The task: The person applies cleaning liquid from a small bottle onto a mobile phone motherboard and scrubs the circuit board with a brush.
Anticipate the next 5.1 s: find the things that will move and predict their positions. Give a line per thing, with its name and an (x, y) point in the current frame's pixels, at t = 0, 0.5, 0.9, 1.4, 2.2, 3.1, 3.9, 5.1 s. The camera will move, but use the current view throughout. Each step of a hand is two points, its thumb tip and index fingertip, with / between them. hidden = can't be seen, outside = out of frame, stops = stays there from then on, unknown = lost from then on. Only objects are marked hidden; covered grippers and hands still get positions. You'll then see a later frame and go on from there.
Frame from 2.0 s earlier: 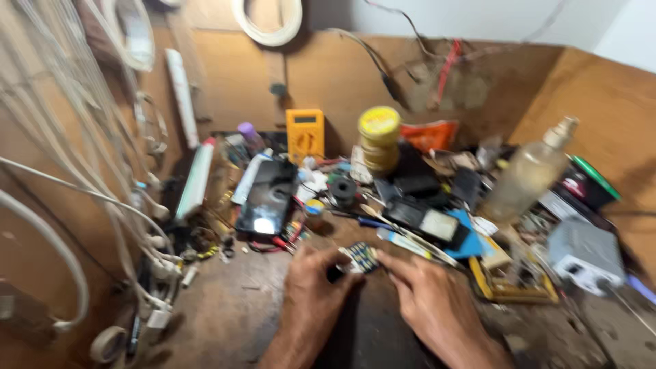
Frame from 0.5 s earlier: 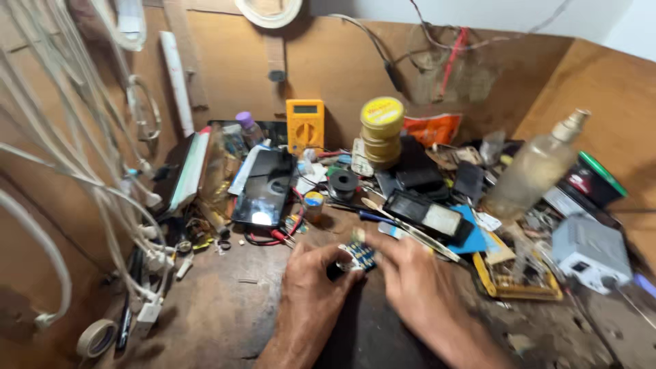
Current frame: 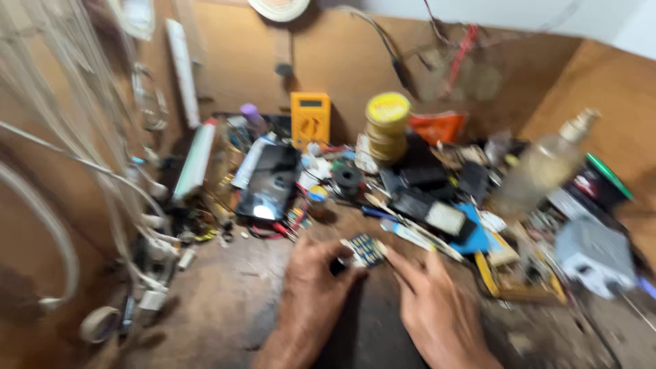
green and white toothbrush: (400, 264) (397, 253) (398, 262) (398, 256) (396, 264) (395, 228) (398, 230) (388, 269)
right hand: (398, 267)/(382, 237) (399, 267)/(388, 244) (402, 269)/(391, 244) (394, 257)/(385, 236) (395, 272)/(387, 250) (381, 248)/(387, 249) (385, 251)/(386, 249) (384, 263)/(372, 239)

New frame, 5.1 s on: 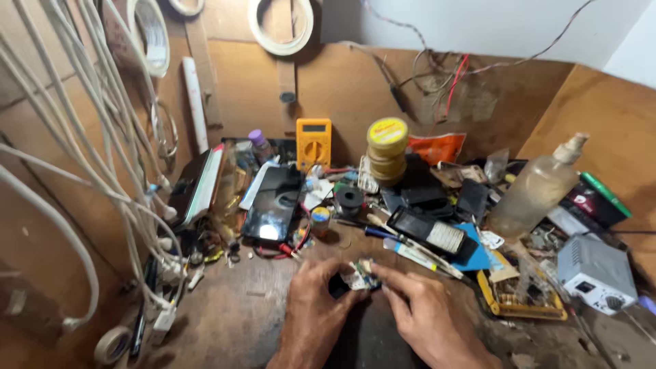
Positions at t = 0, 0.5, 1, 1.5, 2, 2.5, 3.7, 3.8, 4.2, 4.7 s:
blue phone motherboard with white keypad film: (356, 279) (355, 277) (357, 271) (350, 271) stops
green and white toothbrush: (390, 287) (410, 282) (422, 280) (430, 284) stops
left hand: (361, 292)/(347, 264) (351, 292)/(349, 251) (349, 289)/(345, 237) (335, 281)/(332, 264) (331, 274)/(330, 286) (332, 287)/(338, 287) (331, 278)/(336, 285) stops
right hand: (385, 281)/(373, 257) (409, 290)/(411, 265) (385, 294)/(384, 272) (377, 300)/(350, 270) (375, 302)/(347, 272) (373, 302)/(350, 273) (370, 302)/(350, 269) (370, 302)/(348, 269) (375, 314)/(344, 285) (369, 310)/(347, 287)

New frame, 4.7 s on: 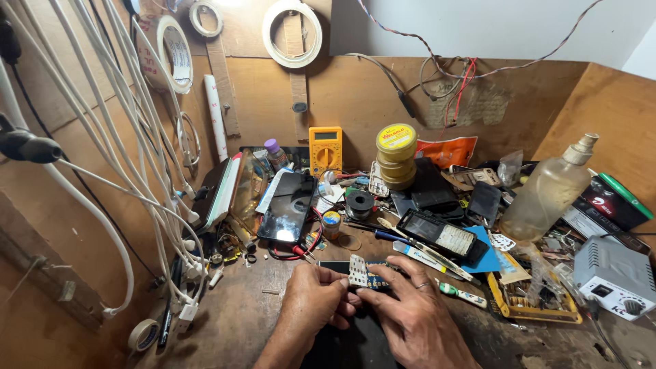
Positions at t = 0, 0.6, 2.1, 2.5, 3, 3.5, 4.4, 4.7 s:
blue phone motherboard with white keypad film: (359, 273) (364, 275) (346, 273) (358, 272) (355, 271) (344, 274) (351, 271) (350, 271)
green and white toothbrush: (439, 286) (429, 282) (423, 285) (420, 286) (422, 287) (430, 288) stops
left hand: (346, 279)/(354, 285) (344, 270)/(337, 262) (344, 276)/(325, 296) (343, 282)/(344, 271) (353, 287)/(341, 246) (382, 298)/(390, 261) (352, 292)/(345, 273) (353, 295)/(347, 278)
right hand: (381, 309)/(359, 287) (392, 285)/(388, 270) (402, 291)/(404, 277) (401, 297)/(402, 280) (418, 292)/(418, 275) (417, 288)/(421, 269) (425, 291)/(433, 273) (416, 285)/(421, 269)

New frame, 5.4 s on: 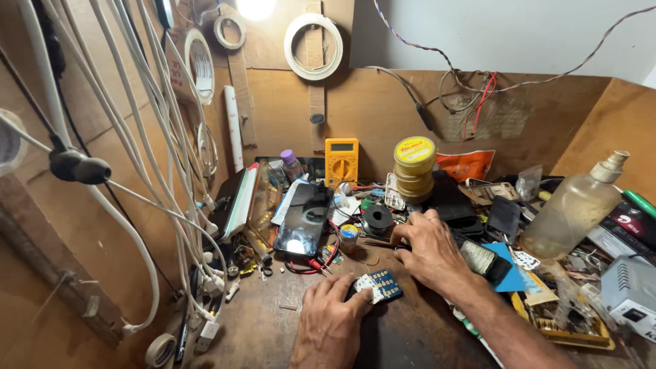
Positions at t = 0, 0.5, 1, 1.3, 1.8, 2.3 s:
thin metal tweezers: hidden hidden (405, 223) (437, 174) (407, 289) (378, 303)
left hand: (368, 305)/(369, 289) (369, 306)/(367, 290) (369, 306)/(367, 291) (369, 305)/(366, 290) (369, 302)/(364, 287) (366, 304)/(353, 264)
right hand: (397, 255)/(397, 243) (389, 239)/(395, 232) (396, 227)/(401, 222) (447, 153)/(445, 156) (398, 294)/(396, 284) (380, 304)/(384, 292)

